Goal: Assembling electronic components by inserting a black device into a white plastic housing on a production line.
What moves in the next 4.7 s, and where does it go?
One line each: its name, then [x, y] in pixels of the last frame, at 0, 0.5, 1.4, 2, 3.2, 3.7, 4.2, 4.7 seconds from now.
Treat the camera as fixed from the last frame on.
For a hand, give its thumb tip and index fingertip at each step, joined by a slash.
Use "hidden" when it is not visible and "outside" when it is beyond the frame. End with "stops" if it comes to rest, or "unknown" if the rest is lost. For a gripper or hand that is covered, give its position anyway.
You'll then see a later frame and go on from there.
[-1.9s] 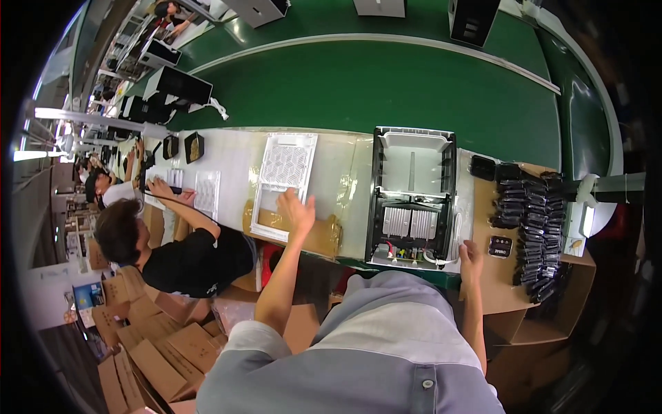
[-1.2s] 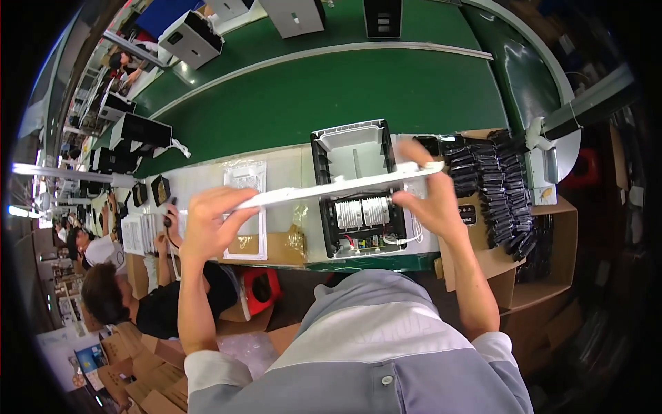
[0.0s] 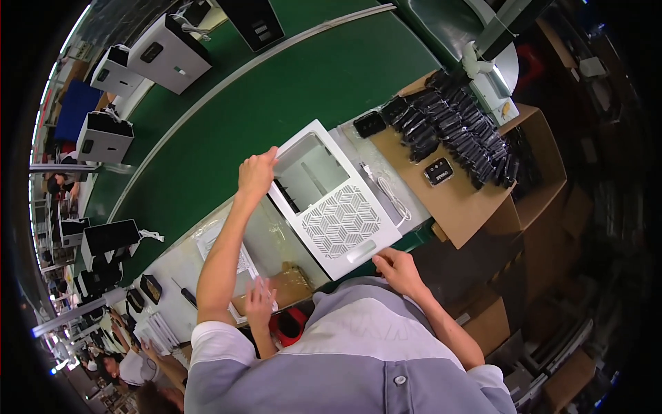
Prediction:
white vented plastic panel: [331, 202] [327, 205] [330, 204] [328, 205] [314, 185] hidden hidden hidden
white and black appliance housing: [327, 195] [327, 195] [327, 195] [327, 195] [340, 203] [293, 195] [316, 185] [316, 185]
black control panel: [438, 172] [438, 172] [438, 172] [438, 172] [434, 173] [448, 190] [430, 229] [425, 245]
left hand: [275, 160]/[275, 152] [272, 162]/[273, 152] [273, 165]/[271, 152] [295, 150]/[286, 142] [344, 255]/[334, 241] [249, 180]/[246, 167] [406, 231]/[399, 212] [392, 240]/[391, 224]
right hand: [376, 258]/[378, 262] [376, 247]/[379, 248] [379, 257]/[379, 266] [310, 260]/[313, 235] [427, 180]/[447, 173] [454, 194]/[452, 183] [441, 219]/[438, 205] [439, 231]/[445, 228]

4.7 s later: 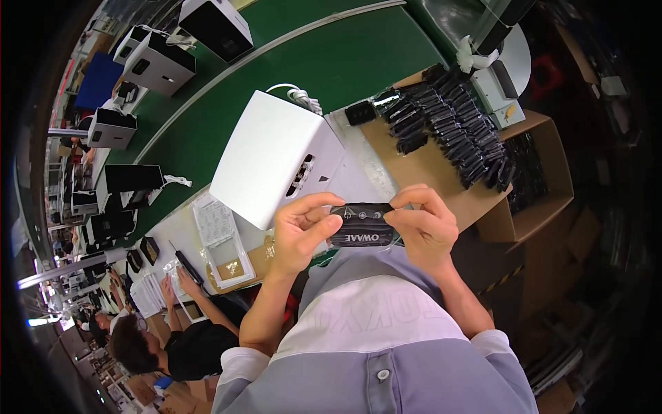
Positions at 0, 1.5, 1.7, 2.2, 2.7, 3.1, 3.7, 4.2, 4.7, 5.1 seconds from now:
black control panel: [361, 225] [372, 211] [371, 209] [364, 207] [364, 203] [355, 198] [350, 174] [349, 161] [368, 168] [365, 170]
left hand: [337, 217]/[339, 202] [347, 212]/[352, 204] [358, 217]/[358, 205] [355, 216]/[353, 206] [358, 218]/[354, 206] [358, 222]/[354, 200] [250, 137]/[257, 144] [247, 164]/[231, 143] [321, 214]/[317, 177] [321, 207]/[313, 165]
right hand: [389, 216]/[392, 212] [385, 205]/[378, 197] [383, 205]/[378, 196] [383, 202]/[387, 203] [385, 198]/[381, 195] [362, 209]/[363, 208] [350, 182]/[352, 190] [339, 174]/[347, 181] [350, 179]/[355, 188] [346, 181]/[352, 189]

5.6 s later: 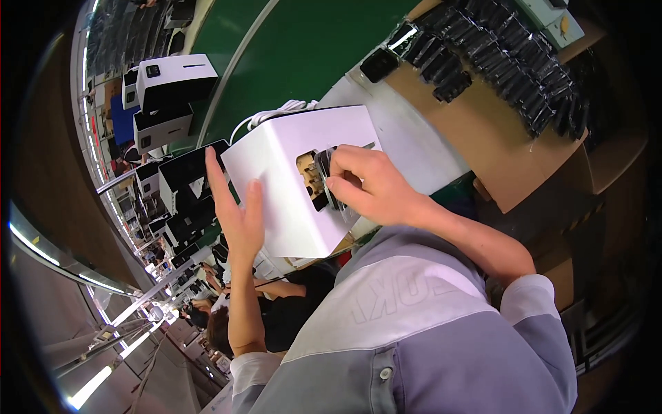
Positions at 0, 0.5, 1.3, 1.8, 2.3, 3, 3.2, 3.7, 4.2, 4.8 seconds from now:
white and black appliance housing: [298, 180] [301, 182] [298, 187] [293, 187] [289, 184] [286, 187] [300, 180] [281, 117] outside outside
black control panel: [331, 178] [314, 179] [316, 180] [315, 176] [315, 178] [307, 180] [330, 172] [296, 1] outside hidden
left hand: [254, 180]/[216, 149] [253, 173]/[229, 149] [263, 176]/[226, 152] [266, 176]/[226, 151] [266, 179]/[227, 154] [259, 178]/[225, 156] [259, 181]/[232, 168] [245, 107]/[250, 108] outside outside
right hand: [333, 182]/[346, 183] [321, 185]/[331, 183] [323, 187]/[334, 184] [314, 187]/[334, 181] [316, 198]/[336, 189] [304, 133]/[311, 92] [363, 155]/[365, 123] [421, 155]/[420, 152] [422, 160]/[422, 158] [424, 167]/[424, 162]

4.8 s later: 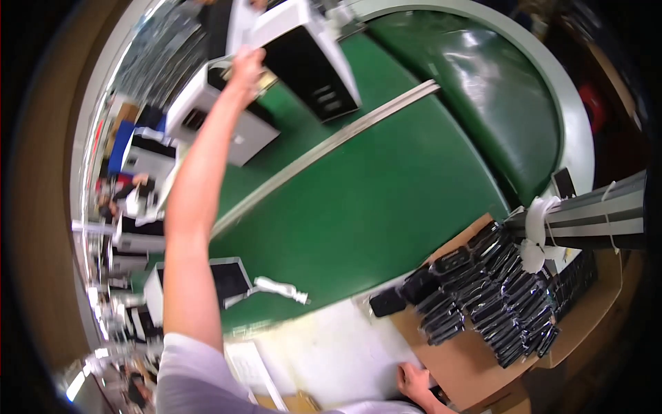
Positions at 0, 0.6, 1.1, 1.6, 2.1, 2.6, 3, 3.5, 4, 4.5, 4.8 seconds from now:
white and black appliance housing: [307, 60] [235, 237] stops
white and black appliance housing: [219, 285] [191, 280] [246, 353] [348, 365] [338, 360] [338, 360] [338, 360] [338, 360] [338, 360] [338, 360] [341, 356]
white vented plastic panel: hidden hidden hidden [244, 387] [229, 393] outside [332, 393] [336, 385] [332, 386] [333, 391] [330, 376]
black control panel: hidden hidden hidden hidden hidden hidden [445, 340] [445, 340] [445, 340] [445, 340] [448, 327]
left hand: [263, 49]/[263, 45] [169, 292]/[164, 267] [195, 314]/[208, 290] [295, 344]/[278, 328] outside/[228, 413] [256, 390]/[250, 377] [292, 334]/[288, 328] [294, 327]/[293, 317] [312, 321]/[306, 305] [311, 347]/[302, 341] outside
right hand: [399, 370]/[401, 367] [396, 361]/[397, 360] [355, 329]/[350, 323] [415, 356]/[420, 344] [337, 400]/[329, 383] outside/[405, 412] outside [373, 412]/outside outside outside/[346, 408] [460, 323]/[459, 320]

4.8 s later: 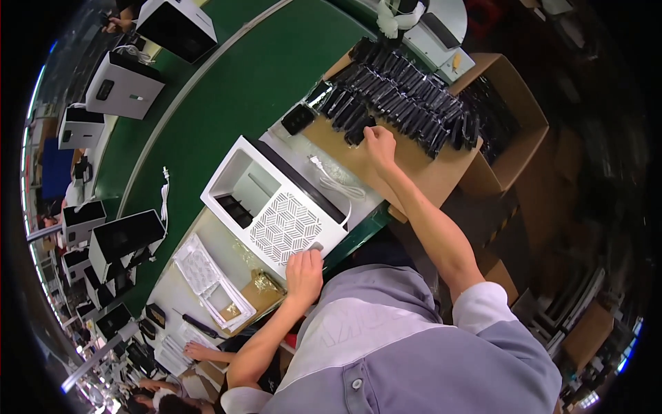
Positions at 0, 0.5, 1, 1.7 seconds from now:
white and black appliance housing: [277, 202] [237, 231] [233, 226] [233, 226]
black control panel: [359, 130] [388, 151] [369, 232] [332, 239]
left hand: [321, 264]/[317, 258] [190, 237]/[190, 228] [324, 252]/[313, 215] [322, 239]/[317, 229]
right hand: [369, 127]/[369, 129] [395, 147]/[390, 154] [396, 214]/[395, 224] [343, 218]/[339, 208]

